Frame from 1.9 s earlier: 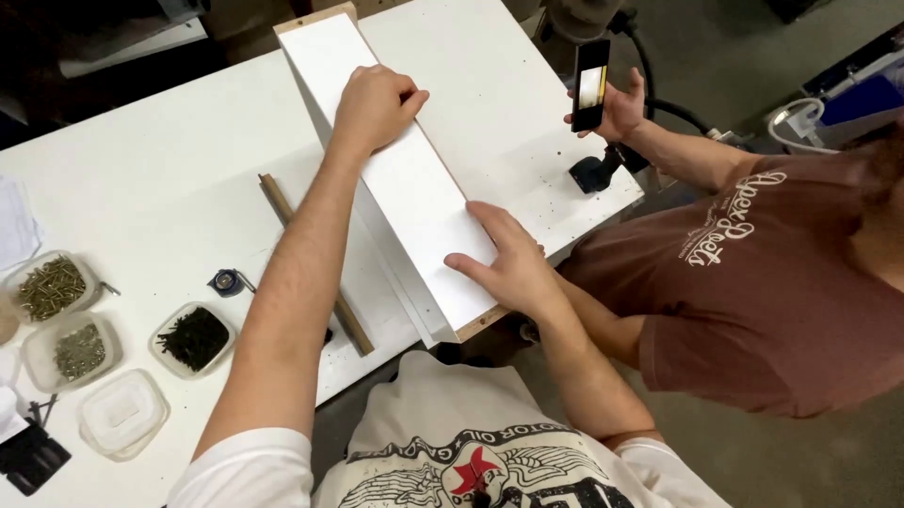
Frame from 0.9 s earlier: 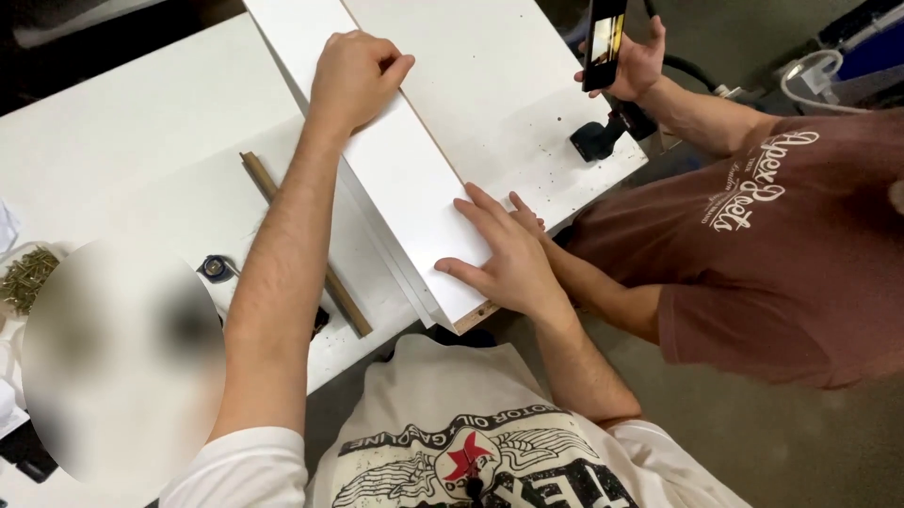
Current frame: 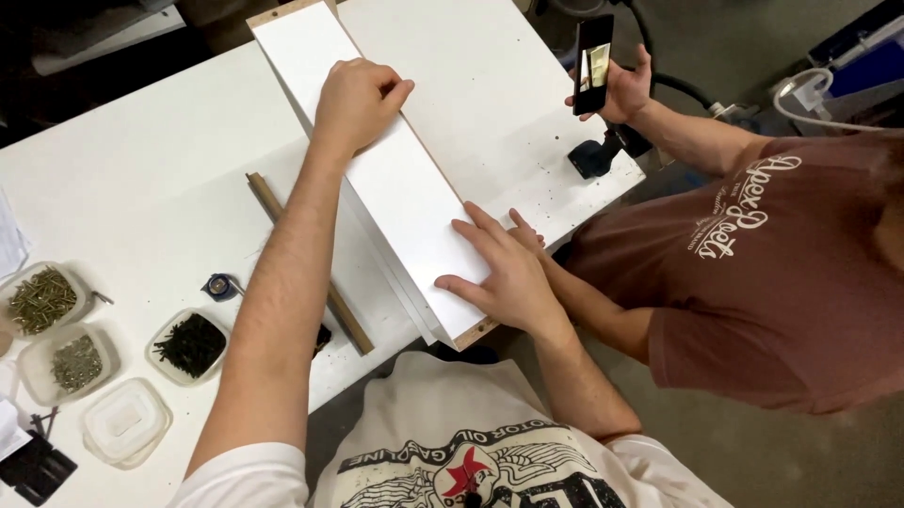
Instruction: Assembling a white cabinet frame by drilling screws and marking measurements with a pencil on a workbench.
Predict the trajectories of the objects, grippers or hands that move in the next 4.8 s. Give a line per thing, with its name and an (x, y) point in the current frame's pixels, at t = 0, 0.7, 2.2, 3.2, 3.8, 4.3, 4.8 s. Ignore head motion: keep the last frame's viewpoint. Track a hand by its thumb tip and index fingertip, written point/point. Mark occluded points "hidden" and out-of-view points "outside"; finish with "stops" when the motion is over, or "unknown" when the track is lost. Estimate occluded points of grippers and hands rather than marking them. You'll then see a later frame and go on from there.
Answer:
right hand: (440, 282)/(456, 224) (438, 282)/(454, 227) (437, 283)/(451, 231) (544, 104)/(584, 76) (437, 243)/(448, 181) (426, 267)/(450, 202) (432, 250)/(456, 198)

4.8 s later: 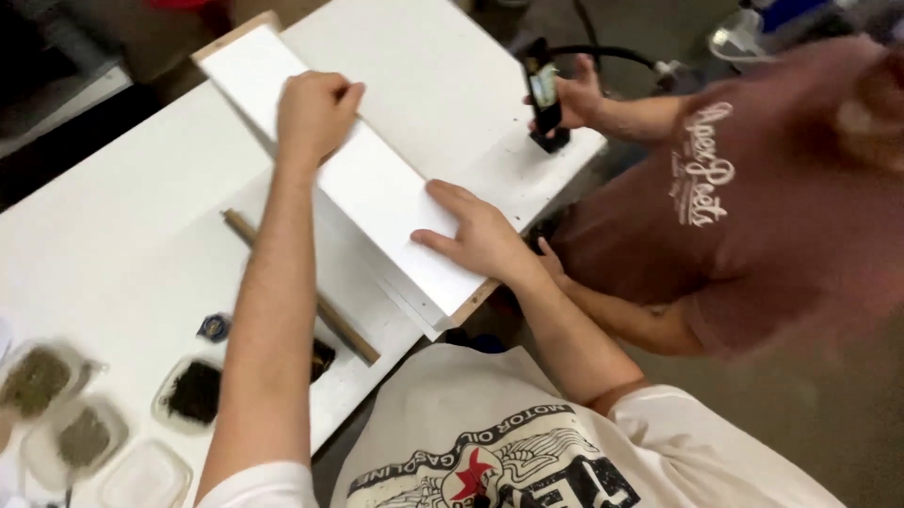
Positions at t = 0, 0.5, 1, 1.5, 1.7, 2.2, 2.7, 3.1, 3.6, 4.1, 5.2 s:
dark blue cordless drill: (551, 135) (551, 135) (551, 135) (551, 135) (551, 135) (551, 135) (551, 135) (577, 102) (494, 35) (276, 449) (256, 439)
left hand: (364, 86)/(355, 101) (380, 117)/(366, 105) (424, 189)/(400, 148) (412, 233)/(398, 192) (412, 245)/(394, 203) (410, 246)/(370, 203) (408, 244)/(364, 217) (409, 242)/(374, 226) (534, 185)/(478, 151) (232, 459)/(222, 436) (228, 439)/(199, 458)
right hand: (420, 237)/(433, 185) (425, 223)/(430, 192) (440, 194)/(447, 180) (440, 199)/(442, 180) (441, 202)/(441, 181) (450, 207)/(450, 204) (539, 119)/(556, 99) (582, 104)/(599, 103) (531, 71)/(566, 12) (448, 310)/(420, 273) (550, 236)/(541, 215)

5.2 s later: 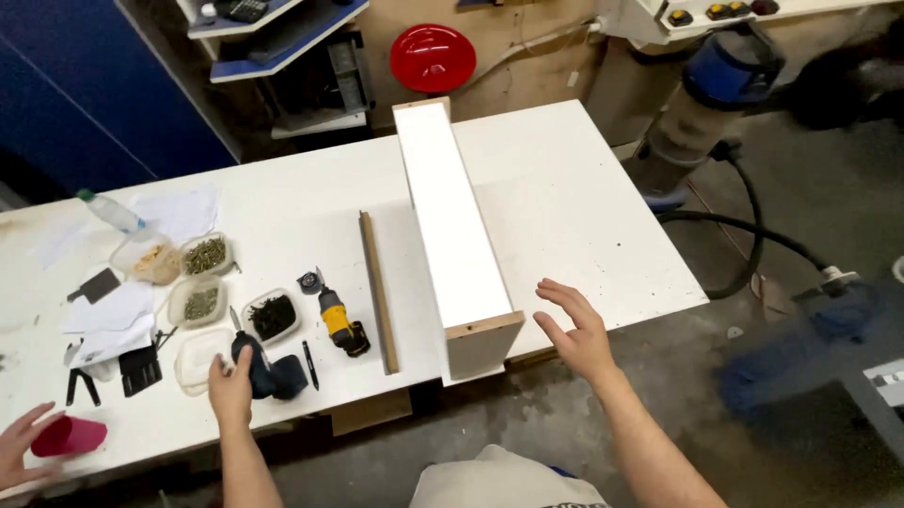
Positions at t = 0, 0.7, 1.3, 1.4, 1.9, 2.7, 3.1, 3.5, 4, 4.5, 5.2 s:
dark blue cordless drill: (264, 371) (284, 362) (284, 362) (284, 362) hidden hidden hidden hidden hidden hidden hidden
black and yellow battery pack: hidden hidden outside outside outside outside outside outside outside (582, 45) (702, 17)
left hand: (247, 348)/(225, 354) (724, 425)/(708, 352) (669, 189)/(638, 152) (658, 195)/(625, 178) (722, 228)/(691, 234) (621, 137)/(603, 145) (560, 106)/(537, 112) (564, 119)/(532, 124) (565, 120)/(533, 125) (554, 121)/(524, 124) (620, 82)/(599, 77)
right hand: (538, 315)/(538, 294) (826, 283)/(747, 281) outside/(862, 82) outside/(835, 104) (759, 190)/(750, 207) (643, 76)/(637, 92) outside/(534, 16) outside/(493, 5) outside (579, 53)/(577, 57) (704, 15)/(709, 25)

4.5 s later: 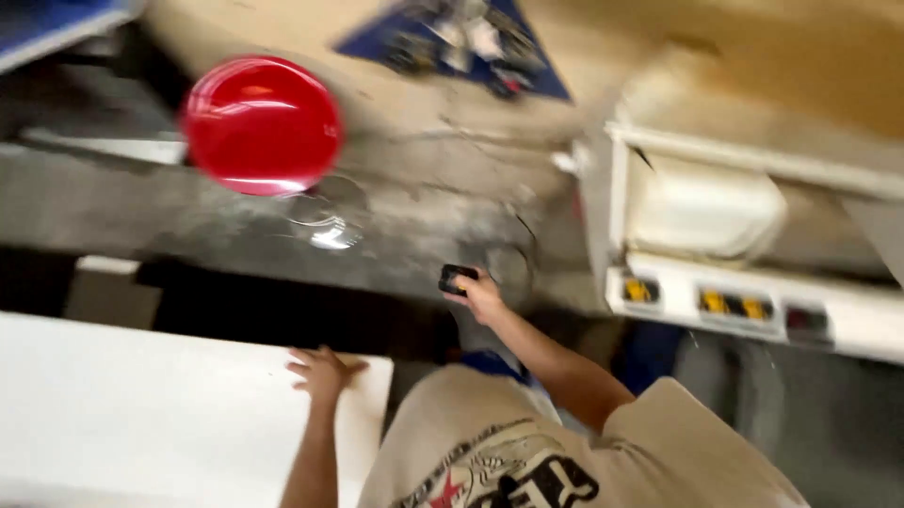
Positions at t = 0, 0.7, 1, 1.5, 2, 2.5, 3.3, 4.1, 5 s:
black and yellow battery pack: (456, 278) (682, 314) (670, 301) (646, 290) (658, 297) (658, 297) hidden hidden hidden
black and yellow battery pack: (640, 289) (640, 289) (640, 289) (598, 286) (502, 281) (421, 134) (410, 74) (416, 79) hidden
left hand: (367, 369)/(323, 350) (481, 372)/(460, 341) (627, 328)/(624, 298) (605, 301)/(583, 275) (505, 280)/(481, 283) (391, 277)/(377, 279) (356, 327)/(348, 342) (360, 325)/(355, 338) outside
right hand: (453, 281)/(461, 272) (689, 308)/(695, 316) (676, 297)/(681, 301) (648, 287)/(652, 290) (489, 308)/(524, 259) (412, 134)/(429, 126) (407, 79)/(412, 79) (411, 85)/(416, 82) (355, 480)/(358, 474)

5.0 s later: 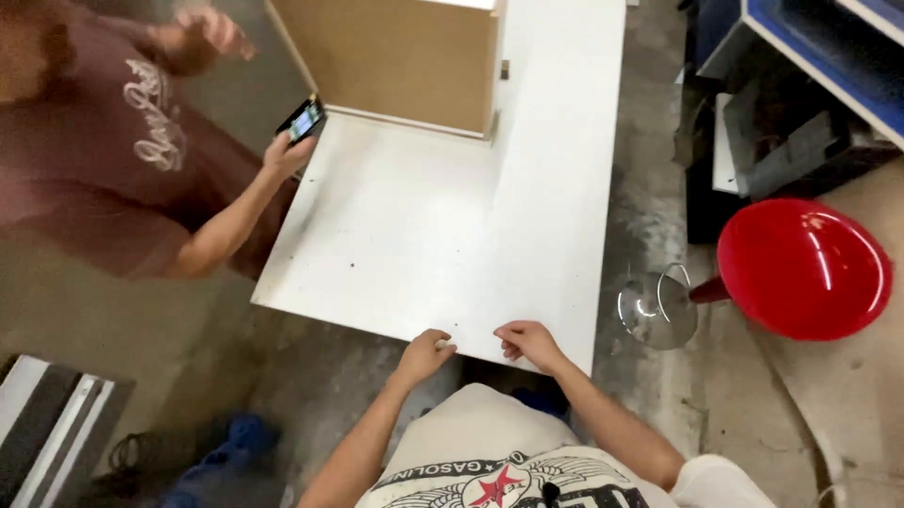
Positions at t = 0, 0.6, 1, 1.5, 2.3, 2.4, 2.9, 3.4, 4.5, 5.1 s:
left hand: (454, 346)/(449, 338) (360, 317)/(355, 310) (337, 294)/(334, 282) (320, 293)/(332, 266) (326, 297)/(338, 269) (326, 296)/(337, 269) (326, 296)/(338, 268) (326, 294)/(337, 266) (332, 295)/(338, 268) (350, 300)/(345, 276)
right hand: (500, 333)/(498, 335) (423, 305)/(432, 308) (410, 305)/(429, 305) (402, 301)/(431, 299) (297, 107)/(295, 76) (293, 100)/(293, 74) (428, 281)/(450, 284) (436, 306)/(461, 315) (432, 303)/(454, 314) (431, 305)/(452, 315)

